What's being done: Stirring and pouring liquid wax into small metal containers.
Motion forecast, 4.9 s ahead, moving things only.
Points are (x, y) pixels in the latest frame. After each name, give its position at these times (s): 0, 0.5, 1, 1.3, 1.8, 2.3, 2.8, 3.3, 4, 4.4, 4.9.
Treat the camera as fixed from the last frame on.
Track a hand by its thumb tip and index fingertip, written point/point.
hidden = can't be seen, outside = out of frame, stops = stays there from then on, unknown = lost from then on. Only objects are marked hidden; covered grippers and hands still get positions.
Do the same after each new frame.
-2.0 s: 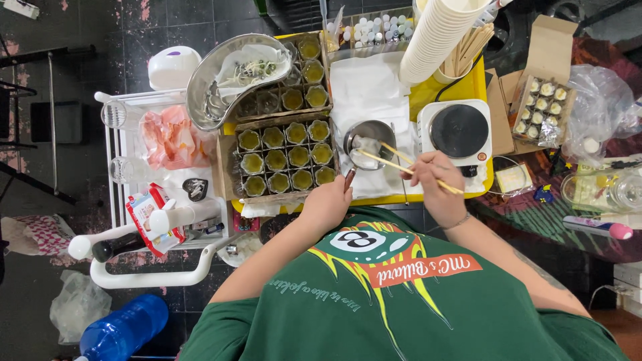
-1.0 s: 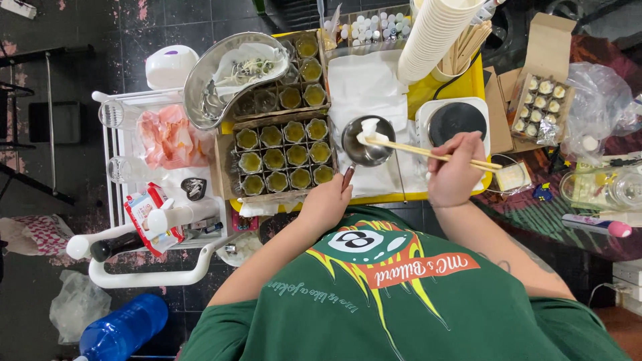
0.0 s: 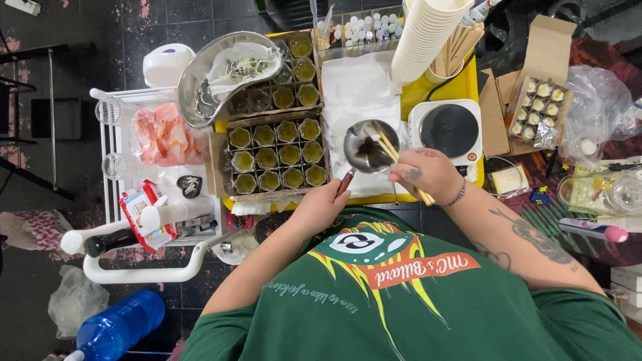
small steel pot with wooden handle: (371, 145) (356, 148) (376, 151) (569, 95) stops
pair of wooden chopsticks: (404, 167) (422, 165) (460, 143) (470, 152) (380, 188) (355, 176) (354, 144) (365, 148) (356, 152) (362, 174) (408, 178)
white tissue wad: (372, 131) (367, 155) (384, 136) (376, 136) (341, 184) (338, 158) (335, 132) (349, 132) (336, 136) hidden hidden
left hand: (349, 193)/(338, 196) (351, 193)/(347, 200) (364, 197)/(356, 195) (338, 193)/(335, 185) (252, 186)/(265, 183) (258, 180)/(270, 178) (272, 164)/(281, 164) (281, 154)/(285, 154) (277, 166)/(280, 165) (272, 180)/(273, 179) (290, 191)/(295, 188)
right hand: (392, 179)/(393, 174) (419, 163)/(417, 164) (491, 117)/(475, 133) (519, 124)/(492, 149) (376, 181)/(379, 191) (348, 179)/(350, 176) (347, 142)/(344, 139) (360, 144)/(359, 144) (350, 151)/(354, 154) (360, 180)/(364, 182) (447, 184)/(417, 186)

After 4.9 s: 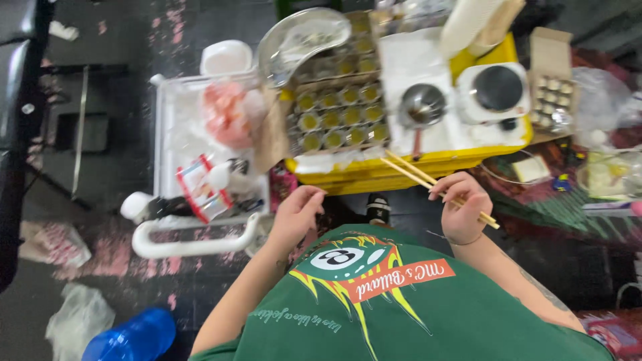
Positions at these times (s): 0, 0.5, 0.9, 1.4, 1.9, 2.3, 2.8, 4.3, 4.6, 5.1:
small steel pot with wooden handle: (422, 105) (356, 147) (360, 153) (428, 149) stops
pair of wooden chopsticks: (439, 190) (421, 174) (424, 173) (425, 178) (433, 155) (371, 118) (288, 95) (263, 101) stops
thin metal stirring rod: (384, 177) (384, 177) (384, 177) (384, 177) (384, 177) (384, 177) (384, 177) (384, 177) (384, 177) (457, 184)
left hand: (318, 196)/(323, 194) (357, 200)/(352, 201) (387, 198)/(390, 206) (375, 203)/(376, 203) (297, 199)/(300, 201) (288, 200)/(291, 200) (282, 202)/(285, 202) (315, 173)/(316, 168) (333, 171)/(334, 166) (427, 222)/(422, 220)
right hand: (481, 197)/(447, 198) (454, 181)/(427, 182) (459, 182)/(432, 183) (453, 178)/(434, 184) (463, 144)/(452, 160) (363, 124)/(372, 129) (262, 116)/(264, 114) (467, 180)/(471, 185) (468, 198)/(474, 203) (457, 207)/(462, 205)

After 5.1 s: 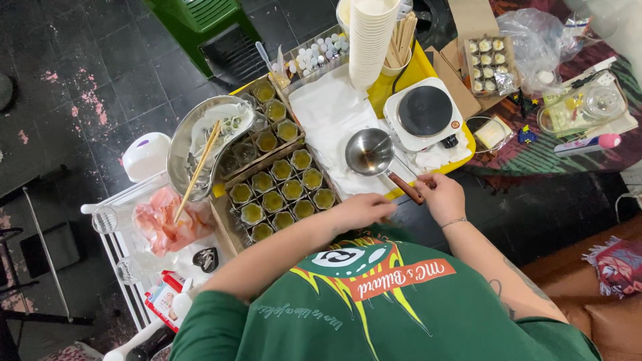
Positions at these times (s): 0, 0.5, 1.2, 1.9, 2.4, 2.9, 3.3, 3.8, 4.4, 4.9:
thin metal stirring rod: (403, 165) (420, 159) (391, 143) (357, 111) (248, 70) (249, 74) (253, 70) (254, 71) stops
left hand: (394, 209)/(392, 207) (410, 188)/(413, 193) (375, 193)/(382, 195) (273, 222)/(282, 213) (264, 226)/(275, 216) (265, 225)/(276, 215) (268, 224)/(278, 215) (271, 224)/(281, 215) stops
right hand: (417, 184)/(422, 179) (435, 165)/(441, 167) (427, 116)/(432, 115) (385, 105)/(391, 103) (262, 68)/(267, 64) (264, 70)/(270, 66) (266, 69)/(272, 67) (268, 71)/(274, 68) (271, 65)/(279, 62) (270, 69)/(279, 66)

